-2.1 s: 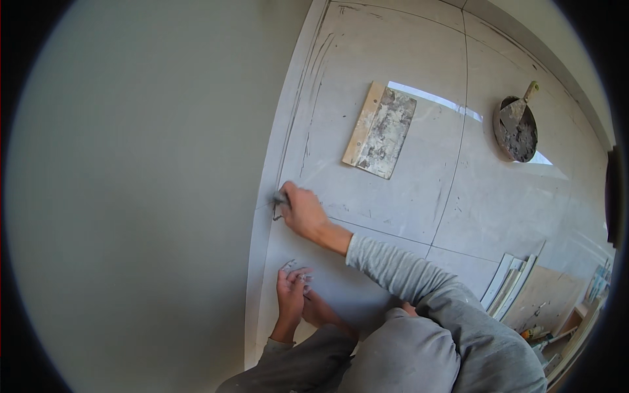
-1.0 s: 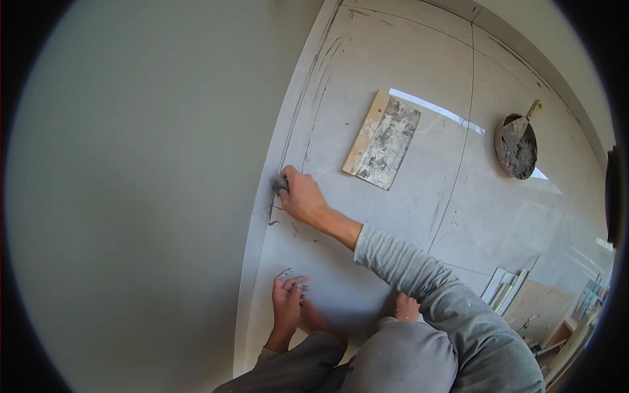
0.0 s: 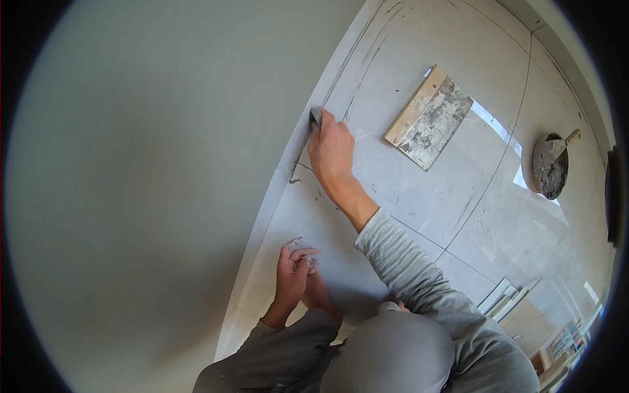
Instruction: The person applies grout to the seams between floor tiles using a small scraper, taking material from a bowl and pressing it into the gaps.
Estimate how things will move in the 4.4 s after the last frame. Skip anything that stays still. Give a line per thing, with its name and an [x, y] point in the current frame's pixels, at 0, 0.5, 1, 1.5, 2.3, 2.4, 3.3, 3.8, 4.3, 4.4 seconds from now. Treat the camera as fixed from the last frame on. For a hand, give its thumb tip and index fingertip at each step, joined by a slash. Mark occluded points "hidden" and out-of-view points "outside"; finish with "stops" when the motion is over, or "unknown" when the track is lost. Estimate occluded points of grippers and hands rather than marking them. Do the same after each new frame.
small grey grout scraper: [316, 117] [336, 138] [299, 176] [302, 184] [297, 194] [307, 175] [312, 170] [304, 165] [304, 159] [317, 146]
right hand: [321, 129]/[326, 112] [334, 147]/[334, 134] [308, 183]/[308, 173] [302, 186]/[305, 181] [295, 197]/[297, 187] [300, 184]/[305, 173] [309, 177]/[313, 164] [302, 174]/[303, 159] [304, 161]/[310, 146] [313, 154]/[320, 140]

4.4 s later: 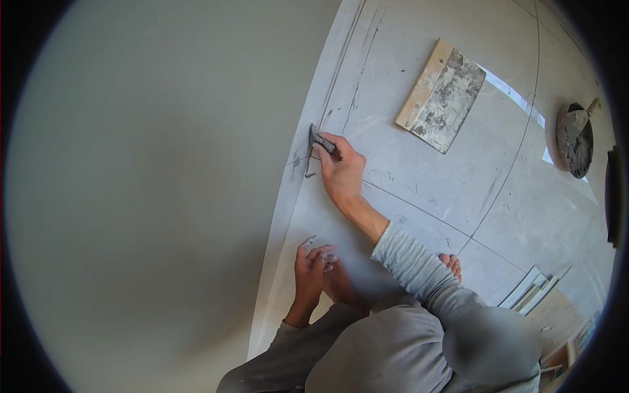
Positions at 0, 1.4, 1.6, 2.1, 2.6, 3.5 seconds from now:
small grey grout scraper: [321, 140] [311, 166] [317, 179] [311, 160] [321, 168] [331, 139]
right hand: [319, 150]/[324, 134] [310, 179]/[315, 155] [311, 186]/[321, 165] [305, 161]/[320, 149] [320, 169]/[332, 158] [326, 147]/[336, 131]

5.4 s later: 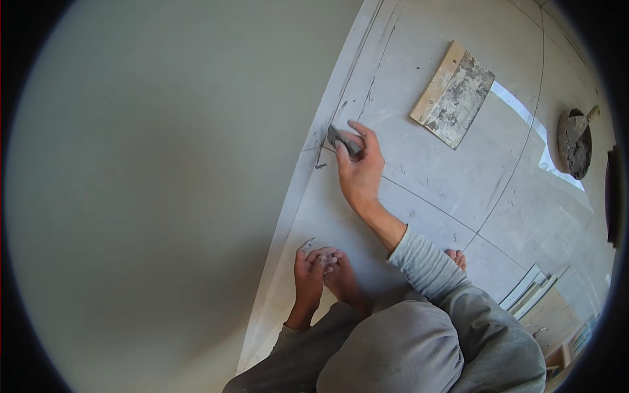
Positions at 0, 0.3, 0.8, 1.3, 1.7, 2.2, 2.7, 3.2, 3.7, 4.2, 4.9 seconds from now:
small grey grout scraper: [342, 141] [327, 184] [363, 186] [367, 218] [363, 222] [376, 209] [408, 200] [412, 207] [432, 199] [456, 196] [566, 187]
left hand: [322, 256]/[317, 243] [321, 256]/[317, 244] [344, 229]/[333, 202] [358, 238]/[350, 208] [362, 233]/[350, 213] [365, 229]/[348, 210] [310, 199]/[310, 163] [319, 182]/[318, 146] [300, 216]/[300, 186] [303, 221]/[292, 186] [300, 227]/[294, 197]
right hand: [331, 155]/[341, 130] [332, 185]/[339, 164] [370, 194]/[365, 184] [371, 223]/[366, 213] [368, 228]/[361, 222] [385, 216]/[377, 210] [417, 207]/[411, 199] [421, 214]/[415, 206] [436, 209]/[432, 201] [459, 206]/[458, 197] [568, 189]/[563, 188]

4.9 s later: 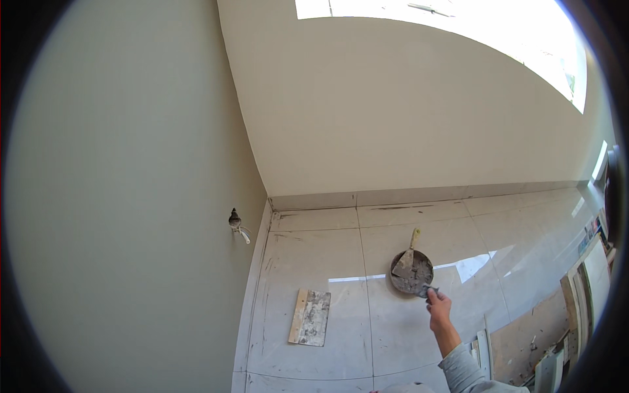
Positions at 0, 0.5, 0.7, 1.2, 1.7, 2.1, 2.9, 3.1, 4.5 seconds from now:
small grey grout scraper: [429, 291] [416, 248] [421, 258] [384, 311] [355, 360] outside outside outside outside
round grout bowl with putty knife: [412, 272] [403, 266] [414, 279] [371, 338] [327, 383] [325, 385] outside outside outside
left hand: outside outside outside outside outside/[305, 388] outside/[302, 382] outside outside outside
right hand: [430, 290]/[428, 294] [425, 243]/[420, 244] [426, 255]/[422, 252] [390, 307]/[384, 307] [359, 357]/[357, 357] outside outside outside outside/[368, 392]

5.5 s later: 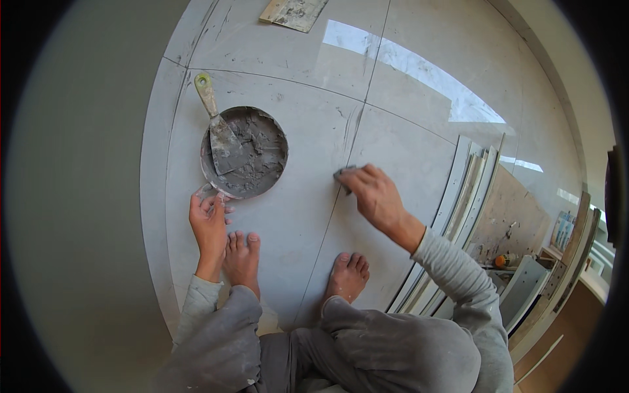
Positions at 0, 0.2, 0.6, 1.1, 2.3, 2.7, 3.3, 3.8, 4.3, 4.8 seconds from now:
small grey grout scraper: [344, 178] [342, 181] [349, 163] [347, 200] [338, 175] [328, 215] [334, 232] [331, 212] [323, 208] [339, 176]
left hand: [219, 194]/[212, 187] [219, 193]/[212, 185] [219, 192]/[212, 185] [224, 191]/[217, 184] [223, 193]/[216, 185] [222, 191]/[215, 183] [219, 192]/[211, 183] [225, 192]/[219, 184] [193, 212]/[198, 202] [237, 200]/[233, 180]
right hand: [361, 186]/[345, 173] [358, 191]/[342, 177] [363, 180]/[349, 167] [361, 209]/[349, 199] [356, 189]/[343, 177] [346, 231]/[331, 218] [342, 248]/[333, 237] [353, 224]/[342, 213] [335, 218]/[323, 207] [352, 189]/[338, 178]

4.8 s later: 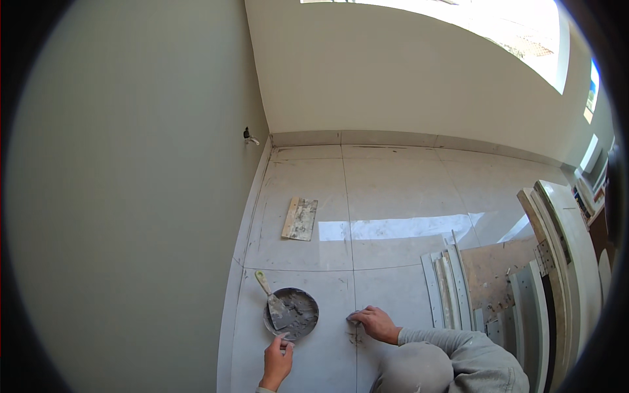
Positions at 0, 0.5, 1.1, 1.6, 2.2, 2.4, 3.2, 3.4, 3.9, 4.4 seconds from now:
small grey grout scraper: [353, 319] [351, 382] [316, 332] [292, 328] [364, 324] [362, 317] [355, 359] [358, 350] [354, 361] [358, 341]
left hand: [290, 345]/[286, 335] [285, 341]/[273, 329] [276, 336]/[259, 325] [279, 339]/[265, 333] [271, 341]/[257, 332] stops
right hand: [364, 324]/[353, 321] [363, 380]/[354, 378] [316, 336]/[312, 330] [296, 333]/[296, 329] [375, 327]/[363, 324] [374, 321]/[362, 318] [367, 365]/[356, 358] [371, 359]/[360, 353] [371, 370]/[358, 365] [365, 350]/[357, 342]

